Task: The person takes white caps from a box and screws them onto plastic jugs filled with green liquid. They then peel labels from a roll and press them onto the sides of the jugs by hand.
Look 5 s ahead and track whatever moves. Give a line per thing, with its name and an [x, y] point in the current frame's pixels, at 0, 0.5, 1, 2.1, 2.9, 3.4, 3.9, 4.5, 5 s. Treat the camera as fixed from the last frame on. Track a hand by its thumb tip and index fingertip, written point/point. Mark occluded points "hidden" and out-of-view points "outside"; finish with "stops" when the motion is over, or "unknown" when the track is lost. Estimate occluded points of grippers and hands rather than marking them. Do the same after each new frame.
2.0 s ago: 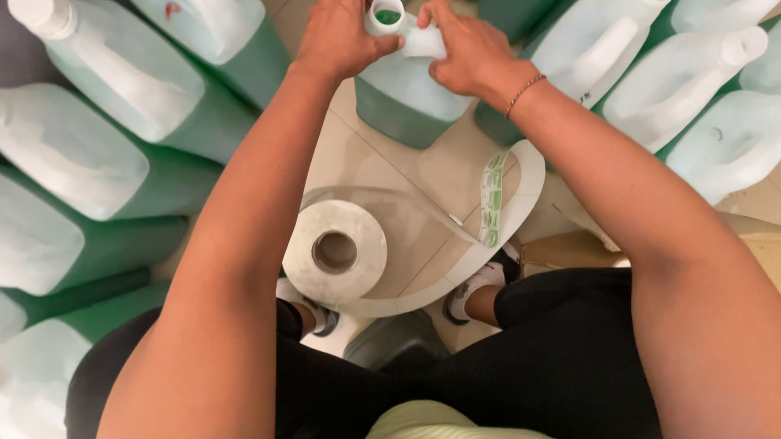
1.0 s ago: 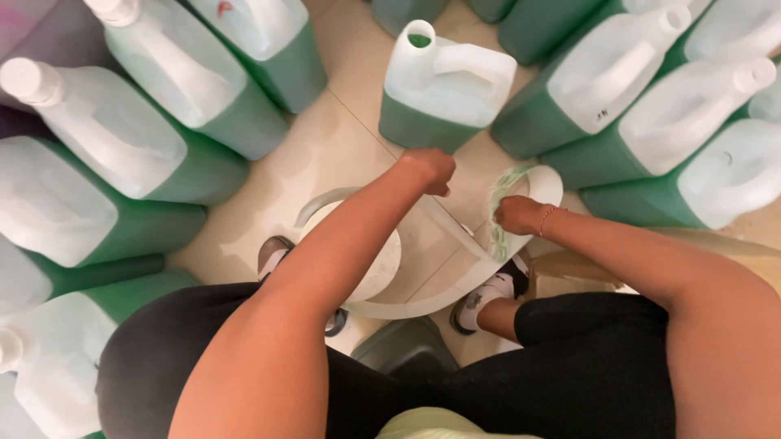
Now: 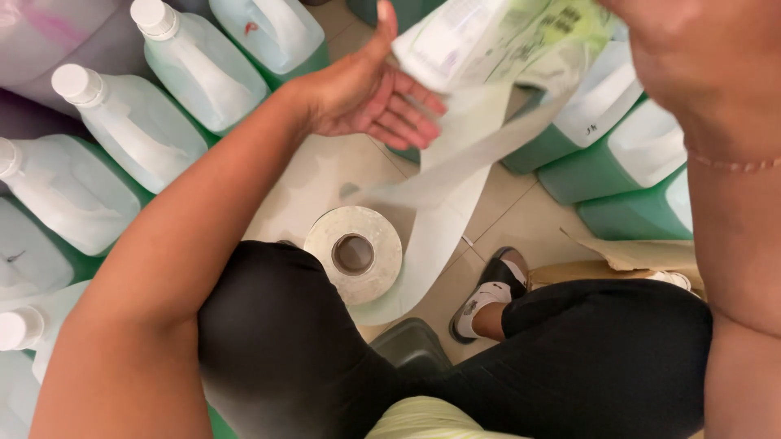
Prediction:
strip of green labels unwound from a roll: [500, 49] [410, 153] [436, 122] [433, 144] [417, 163] [418, 163] [417, 166] [420, 170] [420, 173]
left hand: [390, 9]/[437, 105] [414, 97]/[428, 109] [363, 121]/[376, 113] [399, 134]/[412, 118] [405, 108]/[417, 106] [415, 104]/[433, 107] [417, 114]/[434, 115] [417, 112]/[440, 110] [414, 108]/[440, 106]
right hand: [567, 14]/outside [478, 56]/[448, 12] [546, 46]/[554, 76] [471, 86]/[467, 60] [431, 123]/[425, 97] [430, 124]/[418, 100] [432, 125]/[425, 108] [431, 123]/[428, 112] [436, 120]/[431, 112]

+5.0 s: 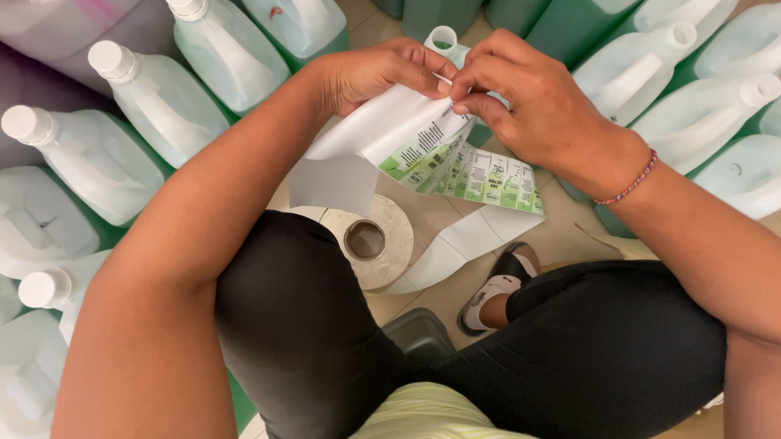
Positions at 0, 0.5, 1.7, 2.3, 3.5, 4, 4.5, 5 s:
plastic jug of green liquid: [449, 55] [449, 55] [449, 55] [449, 55] [449, 55] [459, 80] [462, 73] [473, 81]
strip of green labels unwound from a roll: [445, 159] [446, 169] [426, 212] [441, 186] stops
green and white sticker label: [427, 146] [425, 141] [461, 89] [484, 62] [445, 109] [397, 142] [401, 140] [458, 133]
left hand: [442, 95]/[467, 95] [436, 84]/[458, 81] [344, 190]/[355, 197] [442, 142]/[446, 67] [409, 95]/[411, 79] [393, 127]/[399, 112] [402, 125]/[403, 110] [465, 125]/[446, 106]
right hand: [464, 106]/[461, 97] [468, 106]/[465, 98] [515, 52]/[517, 48] [543, 14]/[545, 18] [511, 75]/[520, 50] [502, 67]/[514, 39] [507, 53]/[515, 21] [508, 99]/[524, 66]

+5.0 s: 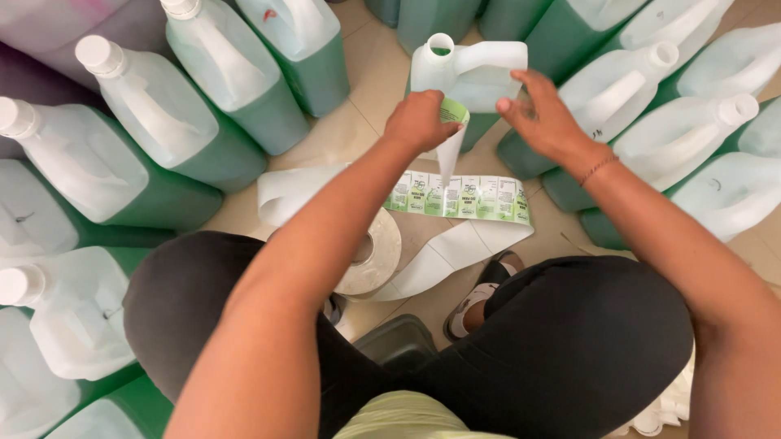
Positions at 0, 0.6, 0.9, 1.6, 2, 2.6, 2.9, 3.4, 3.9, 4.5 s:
green and white sticker label: [450, 137] [461, 159] [456, 151] [448, 143] [447, 144] [447, 144] [446, 144] [446, 144] [447, 143] [448, 138]
left hand: [458, 129]/[439, 110] [445, 155]/[426, 143] [436, 145]/[427, 141] [430, 134]/[417, 135] [430, 132]/[416, 137] [430, 128]/[417, 136] [429, 127]/[416, 136] [429, 128]/[415, 135] [427, 127]/[413, 133] [425, 145]/[429, 138]
right hand: [502, 105]/[517, 72] [483, 158]/[487, 160] [483, 152]/[489, 152] [476, 142]/[482, 139] [474, 142]/[481, 139] [474, 140]/[481, 139] [474, 138]/[480, 139] [474, 134]/[480, 139] [477, 136]/[479, 139] [478, 139]/[479, 137]

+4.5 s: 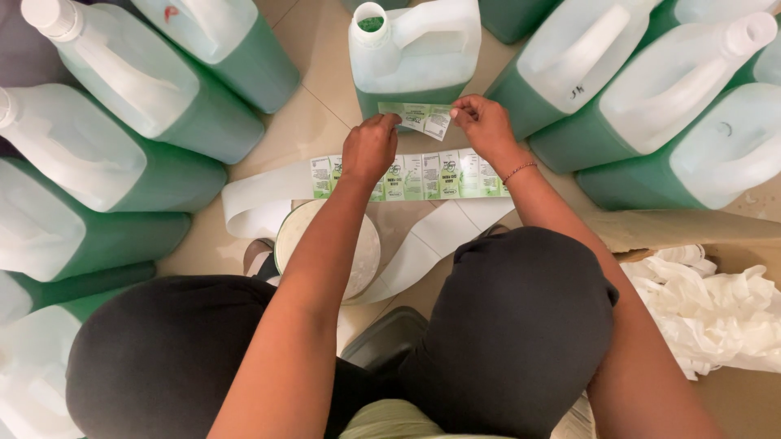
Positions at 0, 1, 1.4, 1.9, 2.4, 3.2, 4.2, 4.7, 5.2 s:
left hand: [392, 131]/[396, 123] [408, 130]/[423, 118] [391, 138]/[405, 127] [371, 137]/[389, 126] [380, 141]/[395, 132] [459, 115]/[464, 96] [600, 277]/[588, 275] [601, 273]/[588, 274] [618, 290]/[639, 284]
right hand: [453, 113]/[455, 109] [469, 108]/[466, 100] [439, 129]/[428, 126] [438, 126]/[422, 122] [426, 135]/[412, 130] [485, 107]/[474, 84] [592, 300]/[607, 293] [623, 320]/[629, 315] [618, 288]/[622, 275]

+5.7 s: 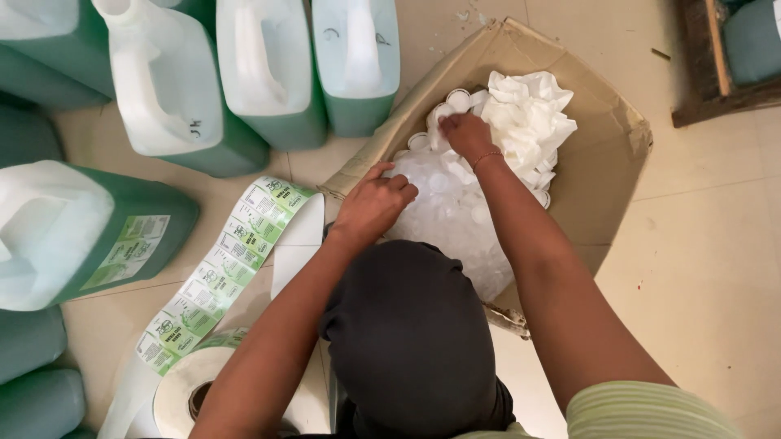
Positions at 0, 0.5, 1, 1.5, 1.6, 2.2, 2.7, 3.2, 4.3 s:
small translucent inner plug: hidden hidden hidden [350, 132] [241, 100] outside outside outside outside
white screw cap: hidden [442, 121] [431, 127] [408, 80] [300, 74] outside outside outside outside
left hand: [395, 197]/[404, 199] [400, 194]/[426, 181] [403, 188]/[427, 172] [352, 135]/[355, 114] [244, 99]/[240, 76] outside outside outside outside
right hand: [442, 117]/[443, 126] [441, 126]/[455, 112] [435, 125]/[442, 125] [412, 70]/[393, 55] [307, 58]/[273, 55] outside outside outside outside

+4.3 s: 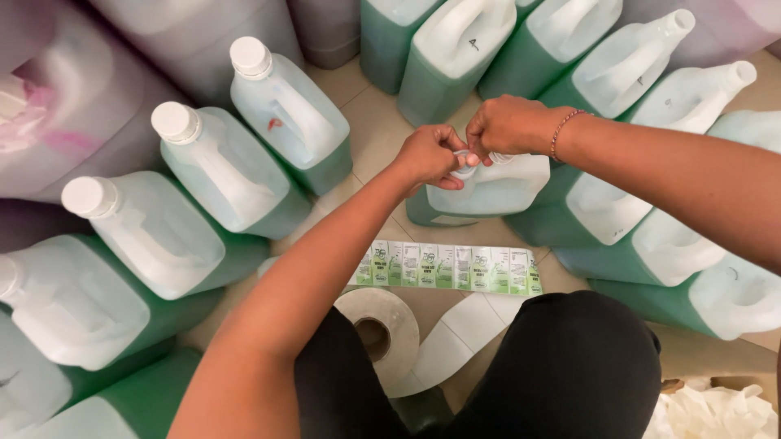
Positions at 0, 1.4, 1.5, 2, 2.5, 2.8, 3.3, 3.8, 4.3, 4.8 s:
white screw cap: [500, 156] [504, 162] [506, 161] [503, 155] [504, 153] [519, 162] [480, 190] [499, 184] [509, 184] [517, 175]
left hand: [470, 159]/[465, 155] [464, 120]/[459, 121] [478, 128]/[468, 129] [484, 131]/[466, 146] [484, 131]/[467, 144] [482, 131]/[465, 136] [467, 120]/[455, 130] [488, 111]/[486, 132] [464, 162]/[461, 151] [475, 162]/[472, 154]
right hand: [476, 162]/[479, 160] [488, 137]/[489, 141] [493, 131]/[494, 140] [491, 122]/[494, 126] [494, 115]/[490, 132] [518, 118]/[509, 139] [470, 159]/[468, 157] [484, 161]/[476, 155] stops

